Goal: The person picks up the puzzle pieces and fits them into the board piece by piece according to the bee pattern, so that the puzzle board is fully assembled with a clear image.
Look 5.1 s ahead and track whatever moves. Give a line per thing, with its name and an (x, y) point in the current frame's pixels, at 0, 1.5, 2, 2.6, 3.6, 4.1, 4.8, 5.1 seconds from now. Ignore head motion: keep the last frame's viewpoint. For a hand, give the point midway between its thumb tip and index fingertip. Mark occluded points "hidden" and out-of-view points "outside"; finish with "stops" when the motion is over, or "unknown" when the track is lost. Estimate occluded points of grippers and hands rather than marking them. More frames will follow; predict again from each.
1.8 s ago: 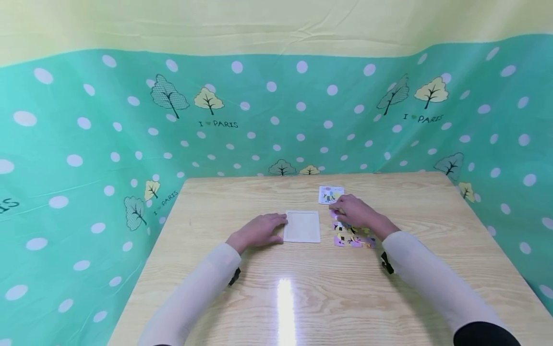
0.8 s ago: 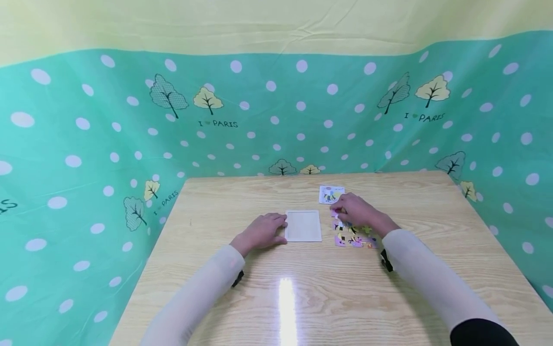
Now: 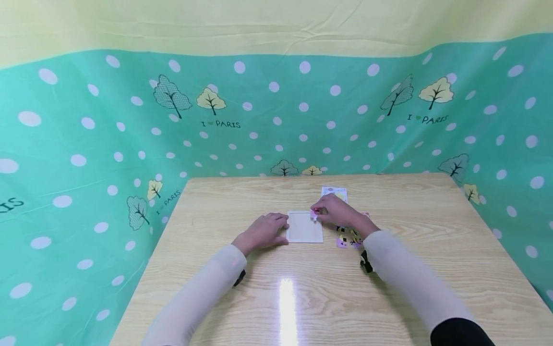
pink corner puzzle piece with red patch: (314, 216) (292, 219) stops
right hand: (311, 214) (290, 219) (295, 214) (313, 212) (347, 214) (349, 218) (346, 217) (342, 215)

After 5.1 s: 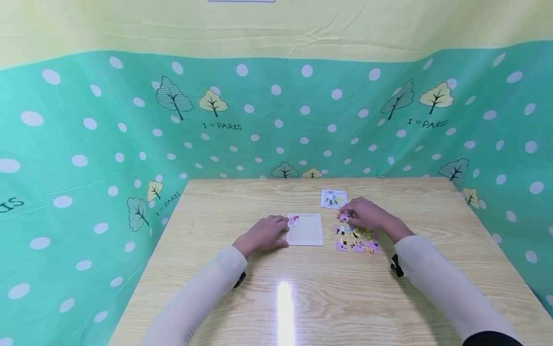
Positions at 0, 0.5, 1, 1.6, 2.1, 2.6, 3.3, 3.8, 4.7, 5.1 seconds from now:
pink edge puzzle piece: (343, 217) (331, 216) (320, 217) (309, 219) (303, 219) stops
right hand: (342, 218) (329, 218) (318, 218) (307, 218) (301, 220) (300, 220) (300, 221) (301, 221) (323, 213) (338, 213)

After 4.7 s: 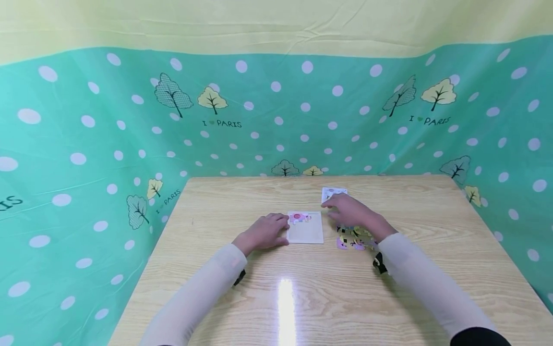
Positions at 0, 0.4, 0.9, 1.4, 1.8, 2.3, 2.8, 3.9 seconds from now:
pink corner puzzle piece with pink pattern: hidden hidden hidden (366, 218) (365, 218) (364, 217) (350, 214) (314, 218)
right hand: (323, 211) (338, 211) (356, 215) (363, 219) (363, 220) (362, 217) (346, 215) (310, 218)

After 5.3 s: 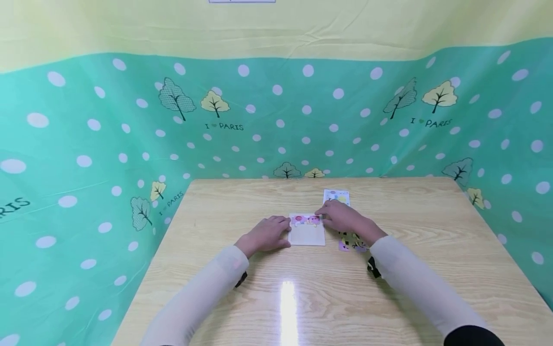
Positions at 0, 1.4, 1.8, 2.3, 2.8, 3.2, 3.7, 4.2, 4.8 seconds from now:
puzzle piece with black bee tail: hidden (342, 230) (339, 229) (325, 227) (308, 228) (296, 229) stops
right hand: (317, 219) (338, 232) (336, 231) (322, 226) (304, 227) (294, 229) (293, 230) (293, 232) (296, 225)

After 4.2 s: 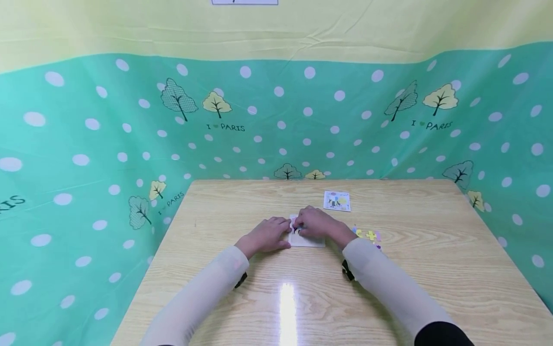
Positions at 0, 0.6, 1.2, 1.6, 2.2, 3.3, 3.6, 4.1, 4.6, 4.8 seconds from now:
puzzle piece with striped bee body: hidden hidden hidden hidden (356, 234) (358, 233) (357, 233) (352, 232) (339, 229) (334, 229)
right hand: (294, 232) (296, 226) (314, 223) (327, 223) (344, 226) (355, 235) (355, 235) (349, 233) (336, 230) (330, 229)

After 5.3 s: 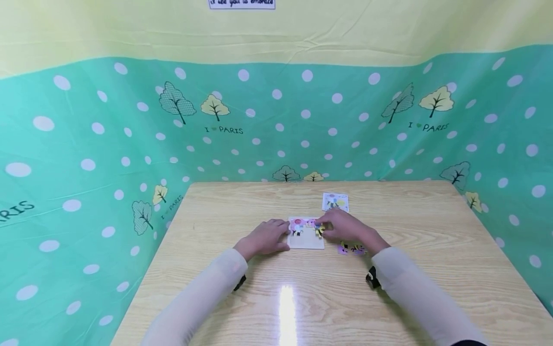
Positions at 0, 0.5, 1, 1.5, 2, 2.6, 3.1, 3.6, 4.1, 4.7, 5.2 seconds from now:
puzzle piece with striped bee body: (320, 231) (309, 232) (304, 233) stops
right hand: (317, 231) (306, 232) (301, 232) (301, 232) (302, 232) (302, 233) (303, 230) (312, 225) (326, 225) (337, 223) (348, 225)

